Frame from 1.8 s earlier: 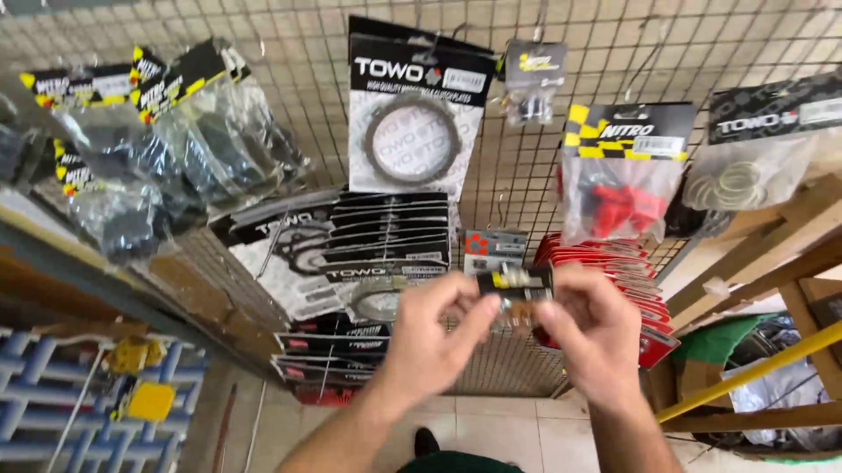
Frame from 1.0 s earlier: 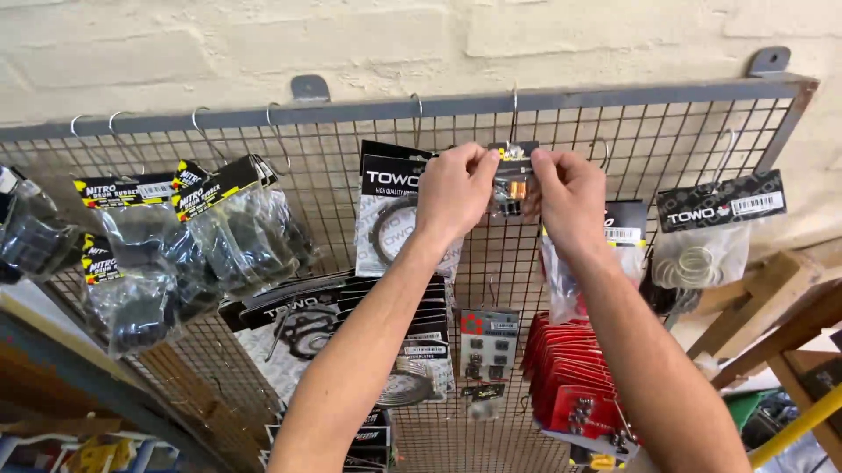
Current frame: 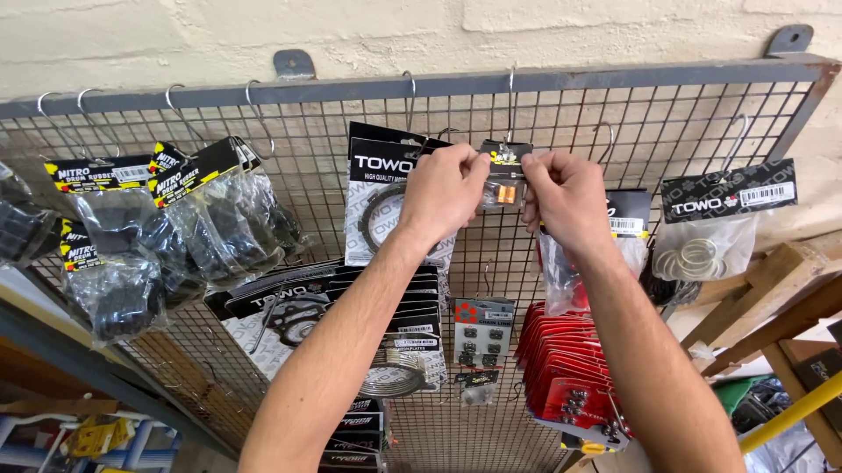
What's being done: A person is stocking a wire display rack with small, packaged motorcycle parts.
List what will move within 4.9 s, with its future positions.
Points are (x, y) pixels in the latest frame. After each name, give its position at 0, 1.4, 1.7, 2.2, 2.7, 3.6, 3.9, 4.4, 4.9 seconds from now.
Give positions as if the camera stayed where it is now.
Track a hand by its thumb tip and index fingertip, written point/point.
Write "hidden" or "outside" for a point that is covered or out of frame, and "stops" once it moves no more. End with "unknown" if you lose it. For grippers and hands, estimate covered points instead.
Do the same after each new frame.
left hand: (489, 161)/(487, 187) outside outside outside outside outside outside unknown
right hand: (528, 158)/(523, 182) outside outside outside outside outside unknown

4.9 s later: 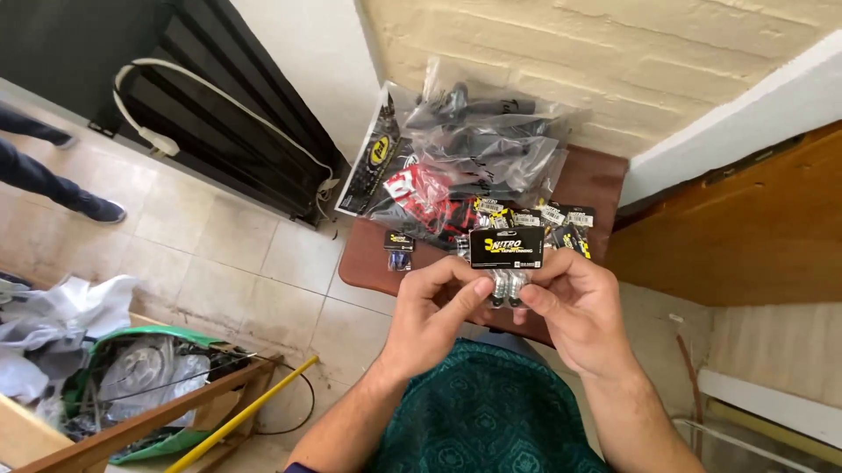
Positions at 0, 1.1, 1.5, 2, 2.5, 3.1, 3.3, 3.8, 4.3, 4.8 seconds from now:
Nitro packet of silver valve caps: (507, 264) (421, 257) (421, 257) (421, 257) (421, 257) (421, 257) (421, 257) (421, 257) hidden hidden
Nitro packet of orange valve caps (second): hidden hidden hidden (575, 223) (587, 269) (550, 290) (498, 318) outside outside outside
Nitro packet of dark valve caps with barcode: hidden hidden hidden (499, 232) (474, 243) (474, 243) (474, 243) hidden hidden hidden
left hand: (488, 282)/(493, 292) (480, 284)/(481, 266) (505, 267)/(507, 250) (514, 246)/(501, 239) (502, 293)/(489, 303) (507, 303)/(493, 294) (500, 342)/(491, 335) outside outside outside
right hand: (524, 291)/(532, 286) (547, 262)/(549, 246) (530, 273)/(520, 246) (573, 233)/(570, 223) (587, 280)/(588, 272) (561, 302)/(557, 294) (508, 330)/(504, 316) outside outside outside

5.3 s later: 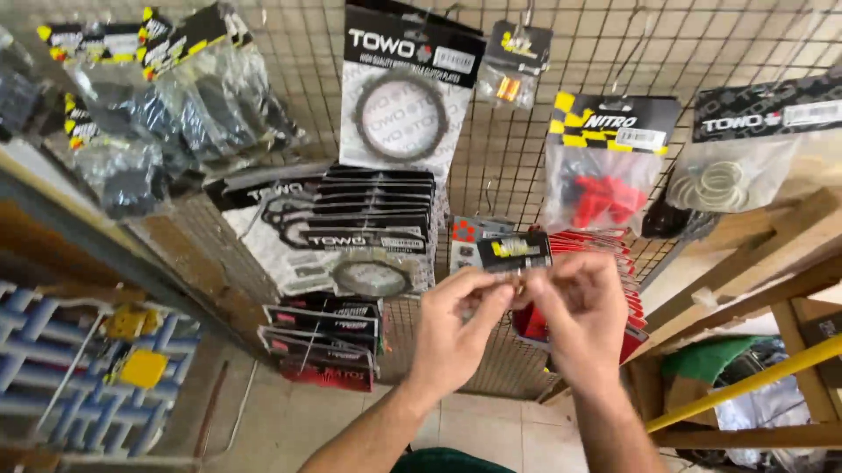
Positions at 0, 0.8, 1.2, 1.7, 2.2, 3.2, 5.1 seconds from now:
Nitro packet of orange valve caps (second): (514, 260) (526, 31) (532, 42) (534, 35) (539, 32) (537, 36) (517, 79)
left hand: (511, 290)/(515, 285) (514, 182)/(517, 162) (515, 187)/(517, 167) (483, 58)/(516, 11) (508, 30)/(526, 11) (517, 11)/(518, 15) unknown
right hand: (532, 280)/(558, 270) (547, 33)/(564, 27) (555, 43)/(568, 35) (556, 29)/(565, 27) (561, 26)/(575, 21) (552, 34)/(565, 35) unknown

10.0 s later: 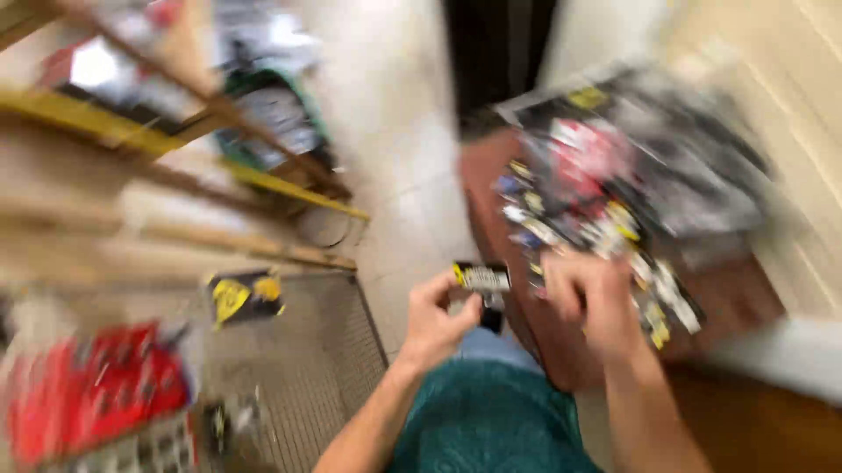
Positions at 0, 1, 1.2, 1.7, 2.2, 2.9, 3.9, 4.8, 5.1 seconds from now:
Nitro packet of dark valve caps with barcode: (480, 282) outside outside (195, 464) (189, 466) (191, 466) (205, 454) outside outside
left hand: (477, 295)/(480, 282) outside outside outside outside outside outside outside outside
right hand: (631, 268)/(577, 314) outside outside (221, 456)/(222, 446) (204, 446)/(220, 435) (216, 437)/(227, 426) (224, 423)/(248, 415) outside outside

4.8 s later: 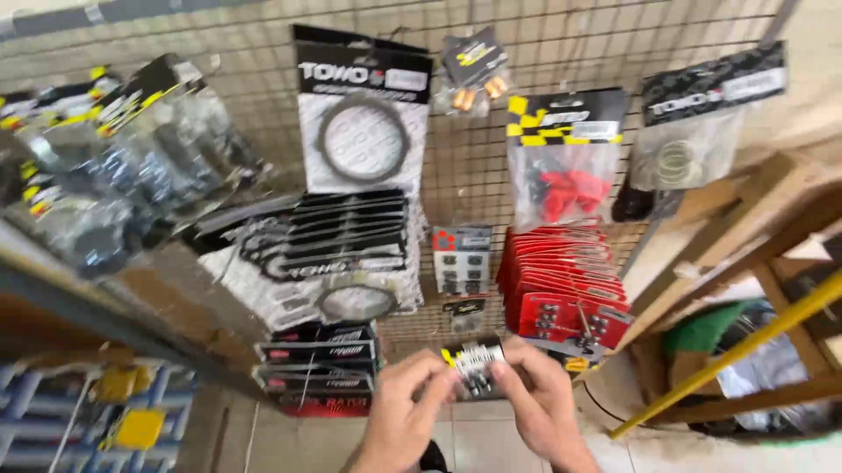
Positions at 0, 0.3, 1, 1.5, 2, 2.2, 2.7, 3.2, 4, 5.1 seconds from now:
Nitro packet of dark valve caps with barcode: (475, 367) (478, 230) (476, 62) (471, 66) hidden hidden hidden hidden hidden hidden
left hand: (454, 372)/(452, 395) (446, 229)/(440, 258) (450, 45)/(452, 87) (472, 205)/(459, 244) (509, 456)/(502, 461) outside/(480, 464) outside outside outside outside
right hand: (495, 365)/(493, 379) (503, 232)/(499, 252) (506, 46)/(502, 86) (532, 136)/(556, 182) (517, 454)/outside outside outside outside outside outside

